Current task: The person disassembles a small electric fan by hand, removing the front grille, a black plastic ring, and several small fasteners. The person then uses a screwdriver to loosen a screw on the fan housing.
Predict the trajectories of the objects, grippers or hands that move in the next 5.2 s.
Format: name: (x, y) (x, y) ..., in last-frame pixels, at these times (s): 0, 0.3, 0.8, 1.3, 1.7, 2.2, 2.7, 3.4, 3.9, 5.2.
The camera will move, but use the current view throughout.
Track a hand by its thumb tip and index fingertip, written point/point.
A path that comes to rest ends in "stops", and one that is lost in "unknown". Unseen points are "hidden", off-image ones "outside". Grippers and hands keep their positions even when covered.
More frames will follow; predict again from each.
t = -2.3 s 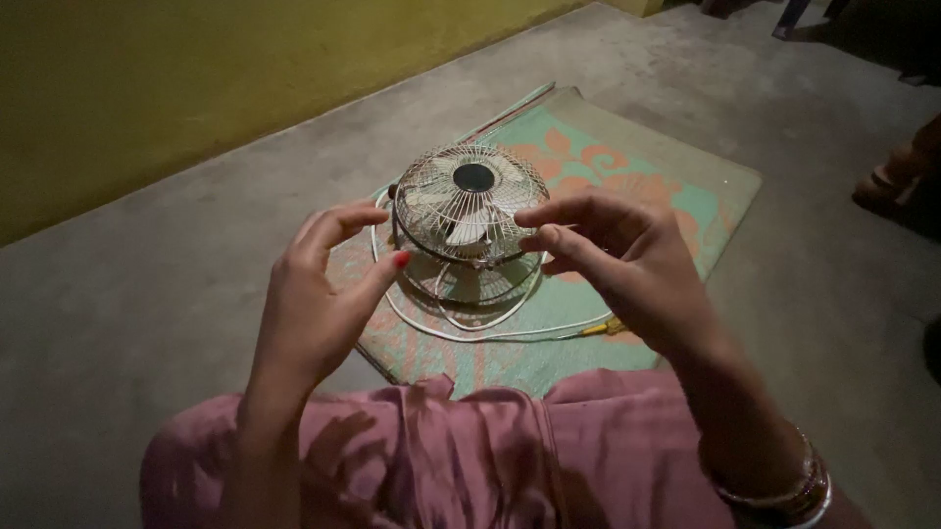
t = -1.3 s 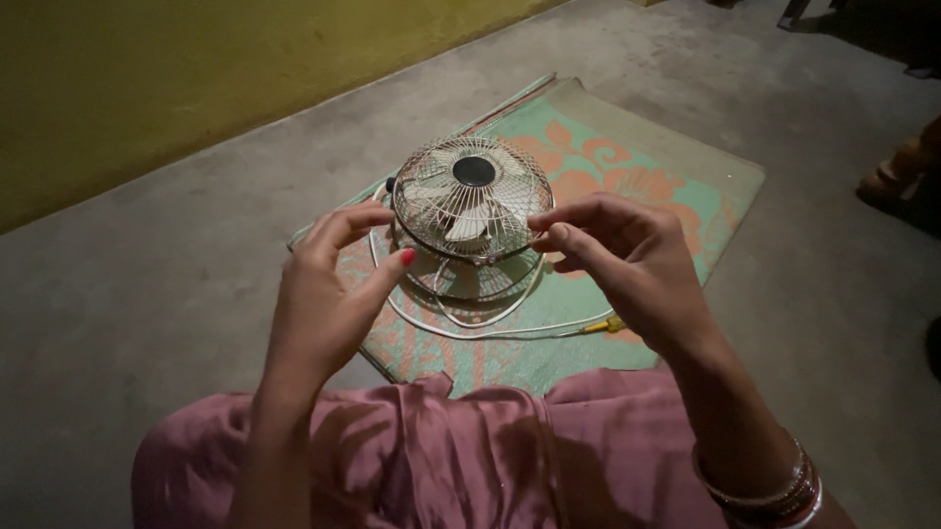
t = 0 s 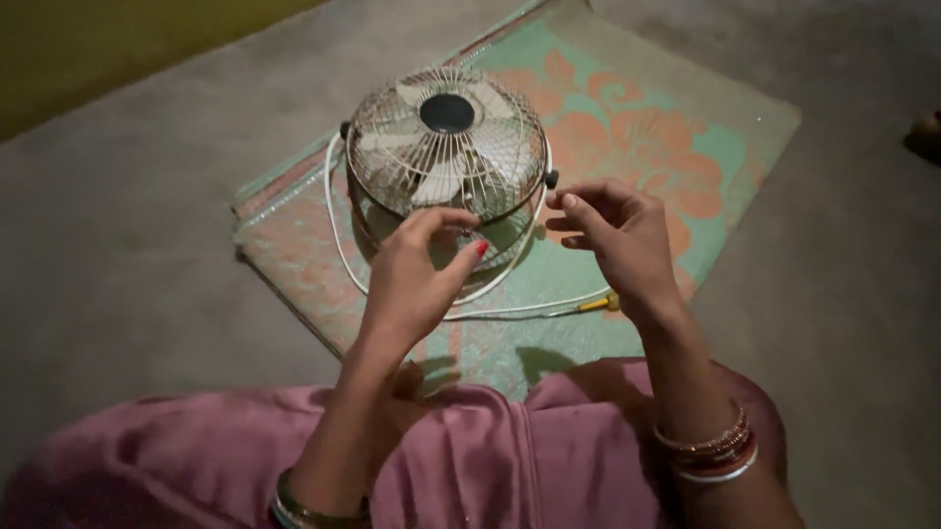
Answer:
white power cord with orange plug: (350, 272) (350, 272) (350, 272) (371, 280) (351, 240) outside (237, 175) (203, 133) (252, 17) (332, 85)
left hand: (476, 250)/(466, 225) (509, 268)/(504, 252) (524, 304)/(518, 290) (536, 297)/(521, 289) (544, 199)/(538, 191) outside outside outside (182, 138)/(185, 130) (143, 49)/(165, 139)
right hand: (569, 199)/(560, 196) (566, 228)/(561, 227) (559, 281)/(562, 279) (569, 269)/(572, 275) (556, 221)/(555, 221) (501, 227)/(499, 227) (343, 200)/(344, 179) (269, 128)/(276, 118) outside (418, 97)/(420, 31)

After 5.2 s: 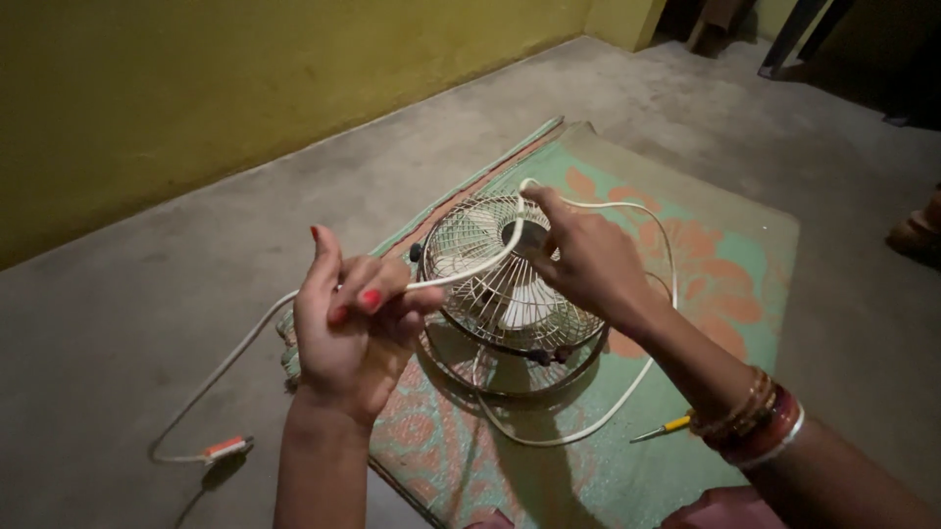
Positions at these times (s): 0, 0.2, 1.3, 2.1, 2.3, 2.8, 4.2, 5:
white power cord with orange plug: (493, 260) (496, 285) (524, 369) (467, 346) (467, 344) (597, 268) (404, 214) (255, 342)
left hand: (307, 229)/(330, 316) (316, 229)/(310, 330) (370, 308)/(325, 368) (286, 295)/(295, 285) (300, 306)/(290, 290) (495, 283)/(511, 288) (457, 254)/(452, 267) (205, 227)/(246, 221)
right hand: (526, 253)/(529, 198) (534, 234)/(538, 211) (584, 201)/(632, 198) (554, 315)/(570, 303) (540, 322)/(547, 310) (498, 299)/(505, 276) (476, 236)/(464, 208) (489, 387)/(497, 391)

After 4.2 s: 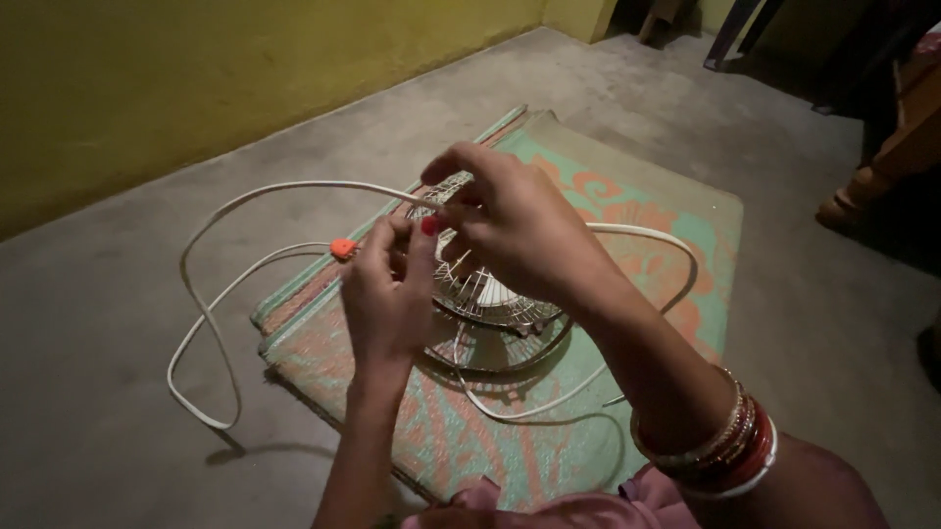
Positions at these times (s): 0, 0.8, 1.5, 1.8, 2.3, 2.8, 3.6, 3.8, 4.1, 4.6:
white power cord with orange plug: (375, 188) (236, 317) (176, 255) (222, 189) (133, 192) (130, 212) (162, 365) (163, 373) (228, 299) (228, 299)
left hand: (425, 231)/(421, 245) (164, 210)/(208, 204) (181, 254)/(217, 241) (296, 251)/(303, 235) (173, 260)/(200, 258) (221, 308)/(215, 308) (309, 345)/(253, 338) (344, 331)/(297, 319) (387, 315)/(350, 288) (476, 321)/(451, 280)
right hand: (445, 209)/(431, 184) (466, 348)/(472, 354) (383, 380)/(416, 385) (320, 339)/(342, 358) (327, 412)/(330, 399) (301, 390)/(309, 380) (318, 403)/(325, 396) (351, 383)/(346, 373) (400, 353)/(396, 342) (557, 297)/(551, 290)

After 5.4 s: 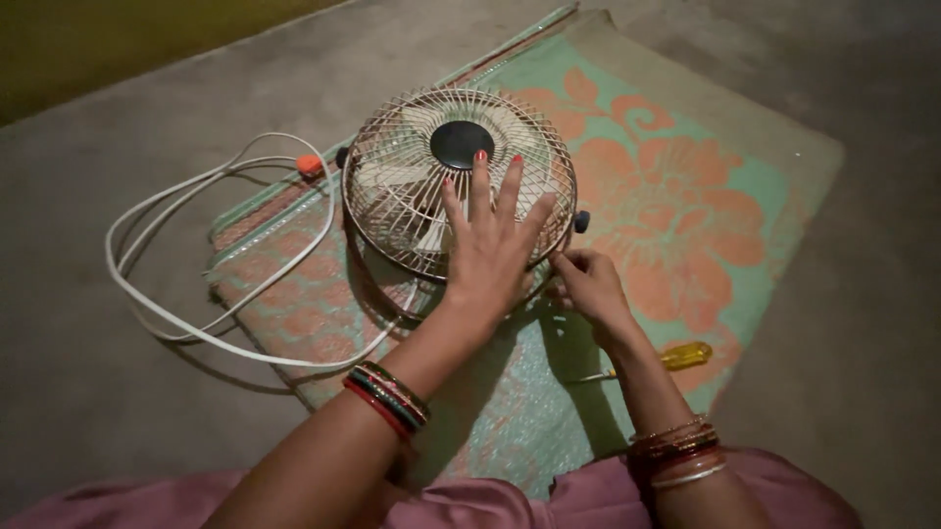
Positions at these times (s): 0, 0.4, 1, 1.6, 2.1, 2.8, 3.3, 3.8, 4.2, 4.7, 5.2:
small wire-cage electric fan: (459, 191) (445, 188) (448, 214) (457, 222) (450, 223) stops
black plastic knob screw: (581, 220) (581, 220) (581, 220) (581, 220) (581, 220) (581, 220) (563, 195) stops
left hand: (529, 270)/(550, 191) (534, 255)/(516, 155) (505, 237)/(464, 137) (498, 213)/(492, 117) (520, 219)/(513, 130) (512, 234)/(484, 133) (509, 240)/(489, 137) unknown
right hand: (556, 256)/(550, 269) (540, 250)/(538, 260) (519, 229)/(535, 257) (516, 229)/(527, 247) (534, 225)/(538, 245) (598, 206)/(584, 237) (571, 175)/(566, 223) (552, 188)/(561, 204) (558, 194)/(568, 194) stops

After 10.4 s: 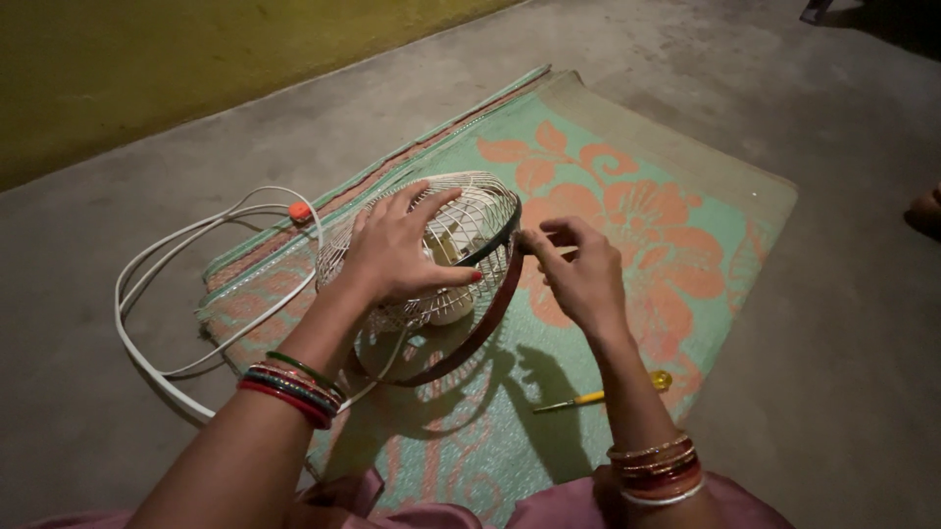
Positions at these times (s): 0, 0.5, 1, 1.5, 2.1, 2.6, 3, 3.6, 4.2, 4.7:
left hand: (473, 284)/(456, 192) (473, 283)/(454, 190) (473, 284)/(454, 192) (474, 285)/(454, 192) (474, 285)/(454, 192) (474, 284)/(454, 190) (473, 282)/(454, 190) (483, 269)/(461, 186) (487, 264)/(471, 184) (492, 263)/(478, 182)
right hand: (530, 234)/(544, 230) (523, 247)/(528, 217) (521, 248)/(529, 227) (533, 238)/(537, 229) (534, 243)/(531, 234) (531, 247)/(530, 253) (521, 245)/(517, 274) (502, 248)/(516, 266) (503, 258)/(517, 274) (516, 268)/(516, 294)

